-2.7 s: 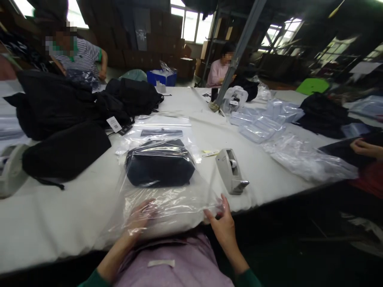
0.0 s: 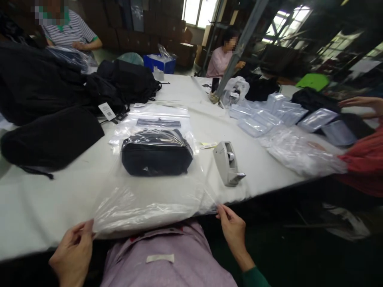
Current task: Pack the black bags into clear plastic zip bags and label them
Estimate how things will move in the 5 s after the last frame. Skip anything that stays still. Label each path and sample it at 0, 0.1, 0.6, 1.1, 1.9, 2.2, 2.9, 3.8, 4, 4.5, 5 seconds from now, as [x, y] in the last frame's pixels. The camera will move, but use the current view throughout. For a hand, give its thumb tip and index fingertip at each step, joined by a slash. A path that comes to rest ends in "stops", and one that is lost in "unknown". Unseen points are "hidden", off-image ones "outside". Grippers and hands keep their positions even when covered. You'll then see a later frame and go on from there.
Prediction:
black pouch in clear plastic bag: [157, 162] [157, 163] [159, 161] [158, 158] [160, 158] [160, 158] [159, 151] [160, 148] stops
left hand: [90, 221]/[86, 221] [88, 226]/[84, 228] [65, 218]/[69, 200] [146, 185]/[152, 178] [155, 185]/[166, 178] [156, 195]/[166, 186] [132, 198]/[140, 176] [125, 154]/[126, 156] [124, 153]/[122, 155] [160, 160]/[156, 152] [153, 150]/[151, 151]
right hand: [219, 206]/[218, 204] [219, 207]/[218, 204] [231, 202]/[226, 192] [171, 180]/[165, 177] [183, 219]/[170, 195] [185, 200]/[180, 205] [186, 169]/[184, 173] [194, 156]/[196, 161] [193, 148]/[195, 153] [190, 146]/[193, 152] [197, 144]/[198, 151]

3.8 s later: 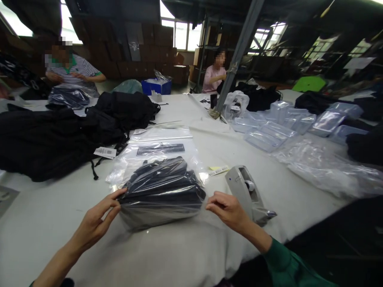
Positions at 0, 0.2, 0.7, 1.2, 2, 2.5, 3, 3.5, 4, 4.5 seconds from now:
piece of clear tape: hidden hidden hidden hidden hidden hidden [271, 219] [277, 233] [240, 228] [179, 194]
left hand: [119, 209]/[120, 211] [117, 207]/[116, 209] [164, 211]/[157, 202] [154, 198]/[151, 201] [153, 196]/[166, 196] [148, 202]/[164, 197] [148, 201]/[164, 197] [147, 199]/[164, 198] [150, 195]/[166, 194] [152, 197]/[164, 195]
right hand: [206, 204]/[209, 208] [203, 193]/[206, 197] [199, 191]/[203, 195] [206, 182]/[209, 189] [187, 191]/[185, 180] [286, 202]/[275, 204] [278, 215]/[274, 217] [276, 229]/[269, 232] [246, 234]/[243, 235] [179, 197]/[187, 194]

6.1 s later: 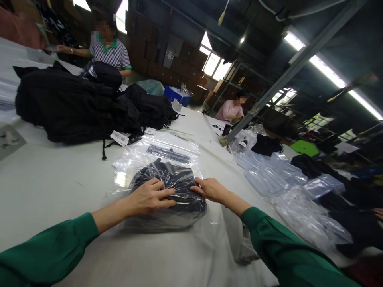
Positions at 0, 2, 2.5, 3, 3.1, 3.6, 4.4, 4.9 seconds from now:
black pouch in clear plastic bag: [168, 195] hidden hidden [162, 203] [174, 204] [159, 207] [155, 197] [162, 194]
piece of clear tape: hidden [254, 251] [266, 276] outside [268, 276] [147, 190] [149, 180] hidden
right hand: [193, 186]/[198, 186] [258, 248]/[253, 253] [269, 278]/[263, 279] outside [264, 276]/[263, 281] [152, 200]/[156, 201] [151, 185]/[159, 186] [166, 168]/[171, 173]

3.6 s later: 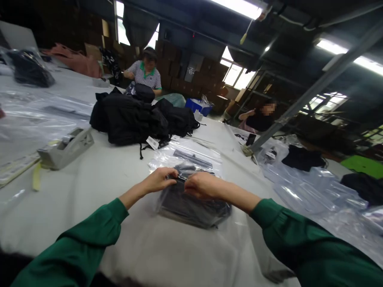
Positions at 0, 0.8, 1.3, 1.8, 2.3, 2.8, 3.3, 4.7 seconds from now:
black pouch in clear plastic bag: [193, 198] [193, 195] [195, 196] [197, 195] [194, 196] [170, 208] [171, 209] [169, 215]
yellow-backed barcode label strip: hidden hidden hidden [245, 204] [245, 204] [245, 204] hidden [210, 205]
left hand: [176, 181]/[177, 178] [178, 183]/[176, 178] [178, 182]/[175, 178] [151, 186]/[151, 183] [174, 191]/[176, 193] [246, 235]/[235, 222] [210, 223]/[215, 203] [223, 224]/[211, 216]
right hand: [187, 191]/[189, 193] [184, 180]/[190, 182] [195, 168]/[199, 174] [202, 193]/[199, 177] [212, 198]/[214, 180] [205, 261]/[197, 249] unknown

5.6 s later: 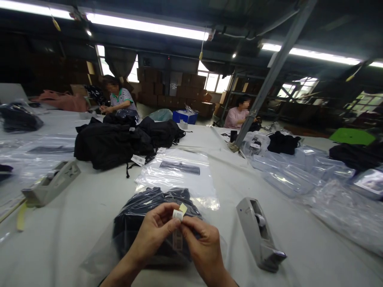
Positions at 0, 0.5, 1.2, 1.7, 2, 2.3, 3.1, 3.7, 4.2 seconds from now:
black pouch in clear plastic bag: [153, 226] [153, 226] [153, 226] [153, 226] [153, 226] [159, 228] [164, 234] [167, 232] [169, 235]
yellow-backed barcode label strip: [179, 226] [181, 225] [185, 225] [222, 190] stops
white barcode sticker: [177, 215] [207, 214] [241, 214] [255, 225] [219, 197] [179, 177] [165, 182] [166, 188] [167, 190]
left hand: [180, 219]/[180, 208] [183, 224]/[180, 234] [227, 203]/[210, 204] [235, 176]/[232, 177] [186, 157]/[187, 160] [158, 192]/[162, 185] [155, 210]/[165, 200] [160, 203]/[169, 190] [158, 204]/[170, 193]
right hand: [180, 223]/[175, 217] [188, 225]/[186, 217] [248, 214]/[243, 216] [263, 231]/[260, 231] [228, 200]/[225, 201] [190, 180]/[187, 182] [172, 182]/[170, 184] [171, 189]/[170, 192] [174, 189]/[173, 190]

